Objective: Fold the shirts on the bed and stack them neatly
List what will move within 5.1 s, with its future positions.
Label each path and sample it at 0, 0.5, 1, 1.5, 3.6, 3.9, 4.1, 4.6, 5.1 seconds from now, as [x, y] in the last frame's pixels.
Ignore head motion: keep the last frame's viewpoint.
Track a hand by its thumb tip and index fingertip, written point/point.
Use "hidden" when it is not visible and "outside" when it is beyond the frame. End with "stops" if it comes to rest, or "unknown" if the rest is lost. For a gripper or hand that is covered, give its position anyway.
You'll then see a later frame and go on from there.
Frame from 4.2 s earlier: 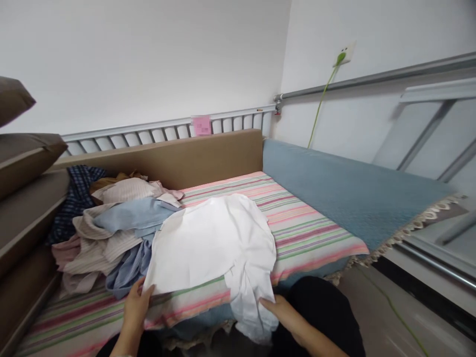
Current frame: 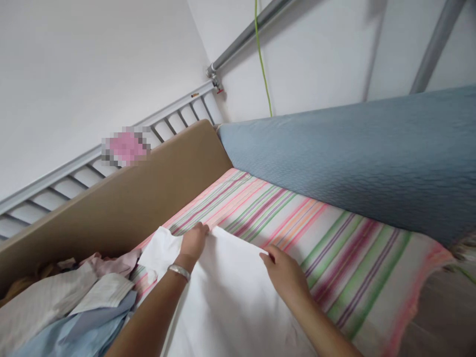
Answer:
white long-sleeved shirt: [227, 302] [219, 349] outside [211, 356] outside outside outside outside outside
left hand: [206, 235]/[210, 231] outside/[199, 344] outside [133, 342]/[131, 340] unknown
right hand: [264, 253]/[263, 259] [264, 254]/[260, 243] [245, 283]/[242, 279] [244, 283]/[244, 279] unknown

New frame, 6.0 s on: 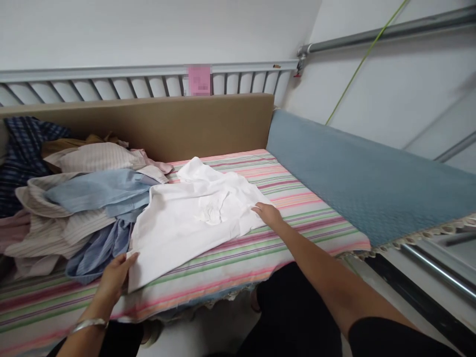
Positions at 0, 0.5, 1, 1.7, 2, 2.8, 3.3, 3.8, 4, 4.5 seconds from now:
white long-sleeved shirt: [197, 215] [199, 217] [197, 216] [204, 229] [207, 226] [199, 225] [205, 228] [200, 227] [202, 228] [206, 224]
right hand: [253, 208]/[255, 211] [261, 208]/[262, 205] [269, 214]/[272, 213] [277, 226]/[275, 214] [258, 227]/[265, 215] [259, 226]/[265, 214] [261, 227]/[266, 215] [262, 226]/[266, 216] [264, 227]/[265, 217] [270, 229]/[262, 223]

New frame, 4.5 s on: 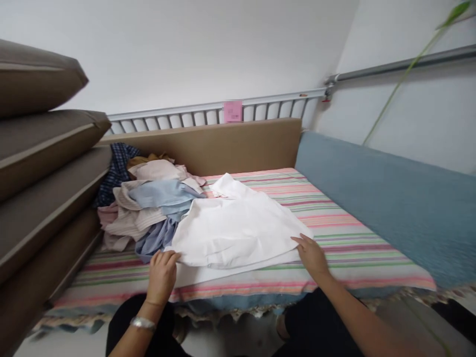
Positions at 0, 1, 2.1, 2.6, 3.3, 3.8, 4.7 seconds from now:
white long-sleeved shirt: [237, 230] [241, 232] [239, 230] [225, 235] [227, 227] [225, 240] [233, 249]
left hand: [174, 263]/[183, 257] [228, 261]/[227, 244] [195, 210]/[190, 207] [190, 208]/[187, 208] [183, 203]/[185, 205] [181, 227]/[186, 225] unknown
right hand: [300, 245]/[291, 238] [258, 258]/[255, 243] [256, 208]/[254, 201] [225, 185]/[218, 178] [249, 176]/[249, 177] [265, 212]/[261, 211] [271, 200]/[271, 195]

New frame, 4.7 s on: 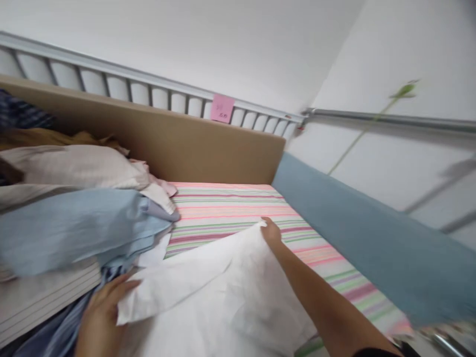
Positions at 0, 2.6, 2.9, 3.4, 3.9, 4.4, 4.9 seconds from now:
white long-sleeved shirt: [212, 302] [208, 301] [211, 311] [211, 310] [222, 311] [232, 314] [238, 311]
right hand: [263, 227]/[262, 220] [281, 317]/[269, 308] [303, 306]/[291, 299] [284, 315]/[273, 301] unknown

